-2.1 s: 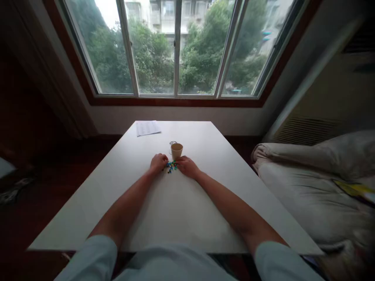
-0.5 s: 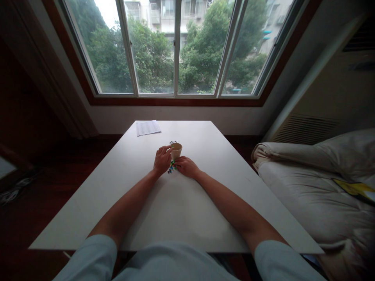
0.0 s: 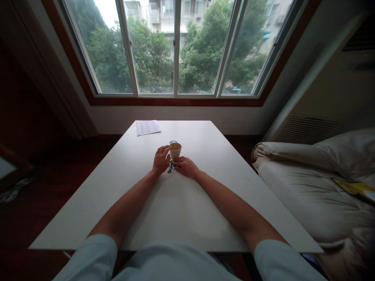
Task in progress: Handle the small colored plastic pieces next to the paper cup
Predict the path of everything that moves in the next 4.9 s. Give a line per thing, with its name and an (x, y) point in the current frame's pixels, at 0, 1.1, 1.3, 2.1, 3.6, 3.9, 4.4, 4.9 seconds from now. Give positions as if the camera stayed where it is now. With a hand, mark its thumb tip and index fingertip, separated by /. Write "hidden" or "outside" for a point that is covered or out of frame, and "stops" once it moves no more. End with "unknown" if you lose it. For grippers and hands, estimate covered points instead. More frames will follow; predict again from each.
left hand: (169, 155)/(173, 147) (170, 162)/(172, 162) (169, 162)/(172, 162) (170, 160)/(170, 161) (167, 157)/(168, 160) stops
right hand: (176, 168)/(172, 165) (180, 160)/(175, 155) (180, 159)/(176, 152) (178, 160)/(177, 149) (181, 158)/(179, 159) stops

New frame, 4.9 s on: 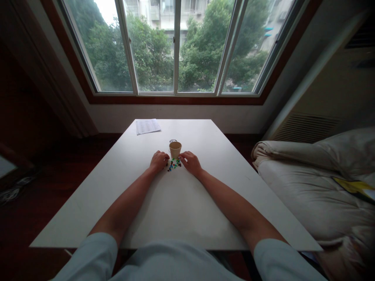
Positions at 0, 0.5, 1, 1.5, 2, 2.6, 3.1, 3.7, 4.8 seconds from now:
small colored plastic piece: (168, 159) (166, 152) (168, 147) hidden hidden hidden hidden hidden hidden
left hand: (166, 159)/(170, 160) (165, 153)/(167, 151) (166, 148)/(169, 147) (169, 152)/(173, 147) (166, 157)/(168, 156) (167, 158)/(167, 159) (168, 159)/(167, 160) stops
right hand: (181, 157)/(179, 158) (181, 157)/(179, 158) (181, 157)/(179, 158) (181, 157)/(179, 158) (179, 160)/(177, 158) (176, 164)/(173, 159) (176, 164)/(175, 162) (178, 165)/(177, 165) (177, 166)/(176, 165)

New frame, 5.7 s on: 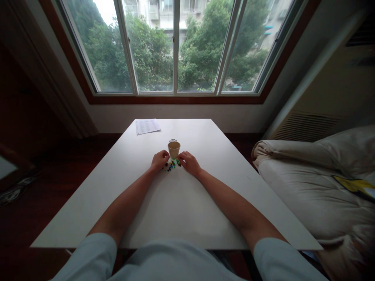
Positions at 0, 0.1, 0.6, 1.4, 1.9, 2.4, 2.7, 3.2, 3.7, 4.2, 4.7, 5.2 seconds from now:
small colored plastic piece: (169, 158) (168, 157) (165, 152) (166, 147) hidden hidden hidden hidden hidden hidden hidden hidden
left hand: (168, 157)/(169, 157) (167, 156)/(167, 156) (164, 154)/(166, 154) (164, 150)/(166, 148) (172, 155)/(175, 146) (171, 155)/(172, 146) (167, 152)/(167, 145) (166, 153)/(167, 147) (166, 153)/(167, 148) (164, 152)/(166, 153) (163, 168)/(165, 168) (164, 172)/(168, 172)
right hand: (180, 159)/(179, 160) (180, 159)/(179, 160) (181, 159)/(180, 159) (182, 159)/(181, 160) (182, 158)/(180, 160) (182, 159)/(181, 159) (183, 159)/(180, 160) (182, 156)/(178, 150) (179, 157)/(176, 147) (180, 158)/(177, 156) (176, 166)/(174, 166) (176, 167)/(174, 167)

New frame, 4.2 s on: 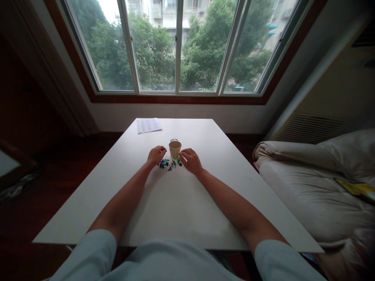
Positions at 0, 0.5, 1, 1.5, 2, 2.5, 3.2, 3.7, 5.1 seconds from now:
small colored plastic piece: hidden hidden (169, 165) (166, 152) (169, 147) (170, 141) hidden hidden hidden
left hand: (165, 151)/(166, 152) (163, 167)/(165, 167) (164, 171)/(168, 171) (165, 156)/(165, 155) (168, 150)/(169, 148) (168, 144)/(170, 141) (172, 146)/(174, 142) (172, 145)/(174, 143) (167, 158)/(168, 158)
right hand: (181, 157)/(178, 155) (177, 166)/(175, 165) (176, 166)/(175, 167) (179, 162)/(177, 163) (180, 159)/(179, 160) (181, 159)/(179, 160) (181, 158)/(179, 159) (182, 157)/(179, 157) (184, 152)/(181, 150)

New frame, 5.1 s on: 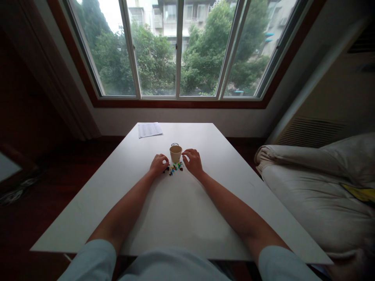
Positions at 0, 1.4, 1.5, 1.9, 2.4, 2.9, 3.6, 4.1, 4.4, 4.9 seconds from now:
small colored plastic piece: hidden hidden hidden hidden (170, 164) (170, 160) (169, 153) (172, 149) (172, 150) hidden
left hand: (168, 162)/(169, 163) (168, 166)/(171, 166) (169, 167)/(171, 167) (169, 166)/(170, 166) (167, 163)/(169, 163) (170, 160)/(170, 160) (168, 155)/(169, 154) (171, 151)/(173, 151) (171, 152)/(174, 151) (169, 154)/(172, 152)
right hand: (184, 157)/(182, 155) (178, 169)/(176, 168) (178, 170)/(176, 169) (178, 170)/(176, 169) (179, 169)/(178, 169) (183, 163)/(182, 163) (185, 163)/(183, 163) (186, 162)/(183, 161) (185, 162)/(184, 159) (185, 158)/(183, 158)

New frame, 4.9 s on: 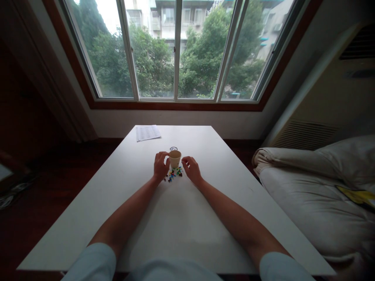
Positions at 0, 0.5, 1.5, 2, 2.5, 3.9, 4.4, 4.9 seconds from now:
small colored plastic piece: hidden hidden hidden hidden (171, 168) (169, 157) (170, 156) hidden
left hand: (168, 159)/(170, 156) (168, 164)/(170, 162) (174, 169)/(175, 169) (171, 169)/(174, 168) (170, 169)/(172, 169) (166, 159)/(169, 159) (169, 160)/(173, 157) (171, 161)/(175, 155)
right hand: (184, 162)/(182, 162) (183, 157)/(180, 153) (183, 170)/(179, 169) (183, 171)/(179, 170) (181, 173)/(179, 172) (186, 167)/(182, 165) stops

